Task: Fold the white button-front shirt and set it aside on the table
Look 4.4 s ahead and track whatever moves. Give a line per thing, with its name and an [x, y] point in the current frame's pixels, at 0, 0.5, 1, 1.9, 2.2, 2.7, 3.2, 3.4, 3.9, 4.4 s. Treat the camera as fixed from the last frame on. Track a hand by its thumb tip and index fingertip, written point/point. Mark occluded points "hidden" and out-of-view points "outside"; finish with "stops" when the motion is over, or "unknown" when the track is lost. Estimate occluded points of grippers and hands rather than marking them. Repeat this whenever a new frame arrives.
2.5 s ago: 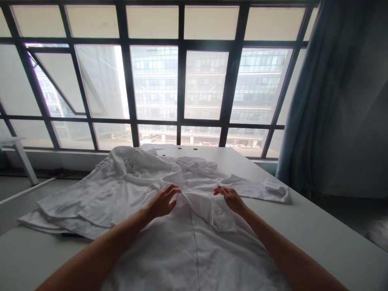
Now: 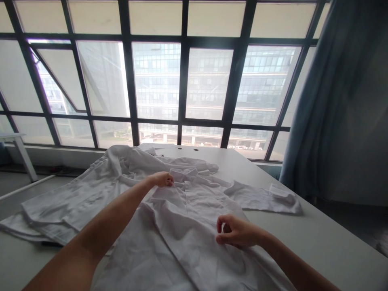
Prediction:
white button-front shirt: [191, 230] [189, 228] [185, 231] [186, 226] [184, 222] [183, 226] [188, 222] [188, 225] [191, 225] [187, 225]
left hand: [174, 183]/[175, 179] [161, 175]/[164, 170] [148, 205]/[139, 203] [164, 174]/[159, 177] [164, 170]/[160, 173] [161, 179]/[155, 180] [161, 177]/[160, 174] [160, 178]/[160, 176] [167, 195]/[166, 184] [164, 201]/[164, 192]
right hand: [216, 242]/[221, 235] [224, 248]/[222, 233] [213, 220]/[213, 207] [209, 230]/[204, 213] [203, 248]/[200, 215] [202, 249]/[197, 218] [217, 188]/[219, 182] [222, 187]/[222, 183] [273, 196]/[283, 194] unknown

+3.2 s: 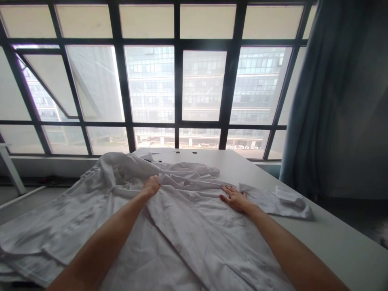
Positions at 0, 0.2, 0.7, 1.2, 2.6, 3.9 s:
white button-front shirt: [191, 234] [192, 239] [195, 239] [191, 241] [189, 259] [191, 251]
left hand: [159, 185]/[158, 182] [158, 187]/[158, 184] [167, 206]/[165, 194] [164, 214]/[163, 203] [165, 230]/[157, 224] [164, 279]/[172, 235]
right hand: [220, 195]/[222, 188] [225, 193]/[225, 188] [279, 201]/[290, 198] unknown

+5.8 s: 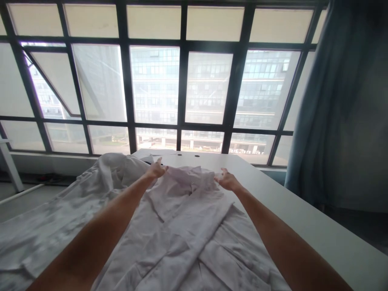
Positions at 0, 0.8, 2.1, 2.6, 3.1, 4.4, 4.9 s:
white button-front shirt: [189, 226] [193, 241] [201, 268] [200, 274] [197, 275] [200, 282] [197, 274]
left hand: [169, 168]/[163, 160] [159, 230]/[160, 214] unknown
right hand: [215, 178]/[221, 169] [230, 222]/[230, 208] [260, 267]/[282, 275] [260, 276]/[282, 279] [242, 238]/[240, 225] [247, 252]/[241, 232] [235, 223]/[250, 229]

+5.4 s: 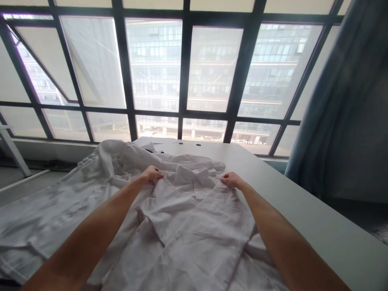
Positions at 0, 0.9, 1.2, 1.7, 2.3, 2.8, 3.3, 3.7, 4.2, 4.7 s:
white button-front shirt: [191, 230] [192, 220] [190, 220] [192, 220] [194, 219] [199, 228] [209, 234] [216, 235] [210, 229] [215, 228]
right hand: [219, 179]/[224, 182] [225, 152]/[232, 148] [209, 182]/[211, 173] [211, 185]/[215, 179] [234, 193]/[238, 187] [261, 235]/[261, 223] [264, 237]/[265, 230] [262, 244]/[260, 231] [272, 255]/[267, 243] [271, 254]/[266, 242]

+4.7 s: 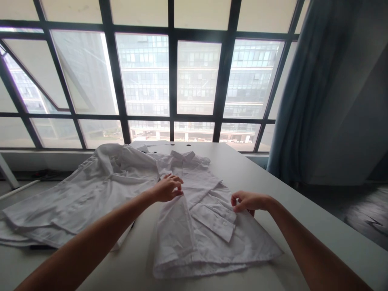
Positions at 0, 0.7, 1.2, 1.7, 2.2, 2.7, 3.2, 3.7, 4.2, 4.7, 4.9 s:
white button-front shirt: [197, 202] [189, 205] [185, 205] [187, 211] [189, 215] [190, 211] [189, 212] [190, 210] [189, 207] [188, 202] [187, 201]
left hand: [182, 196]/[181, 194] [186, 240]/[191, 209] [185, 249]/[190, 209] [186, 287]/[196, 222] [160, 200]/[170, 188] [177, 179]/[178, 182] [162, 189]/[173, 182] [176, 175]/[175, 178] [160, 175]/[166, 176] [170, 165]/[171, 166] [177, 158]/[177, 158]
right hand: [234, 213]/[233, 207] [203, 207]/[202, 202] [192, 238]/[188, 223] [196, 267]/[203, 252] [185, 229]/[189, 227] [190, 227]/[187, 224] [195, 222]/[189, 210] [195, 222]/[189, 206] [174, 210]/[175, 198] [181, 186]/[177, 182] [186, 181]/[186, 179]

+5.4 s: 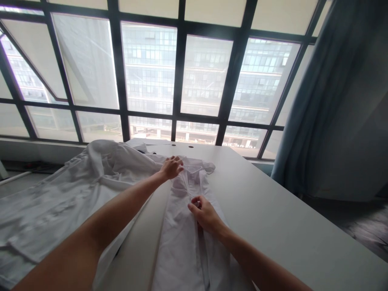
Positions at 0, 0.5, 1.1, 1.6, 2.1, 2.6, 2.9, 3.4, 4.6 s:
white button-front shirt: [189, 218] [188, 222] [188, 222] [188, 225] [192, 227] [192, 230] [191, 228] [192, 228] [196, 248]
left hand: [182, 169]/[183, 166] [178, 174]/[175, 173] [177, 168]/[177, 169] [186, 189]/[189, 184] [208, 175]/[201, 179] [199, 169]/[196, 166] [200, 168]/[199, 168] [203, 173]/[200, 170] [191, 280]/[199, 236]
right hand: [190, 204]/[190, 203] [192, 206]/[188, 201] [192, 206]/[192, 196] [194, 215]/[191, 214] [198, 241]/[200, 240] [212, 259]/[201, 242] [207, 262]/[195, 257] [196, 272]/[193, 268] [200, 239]/[197, 234]

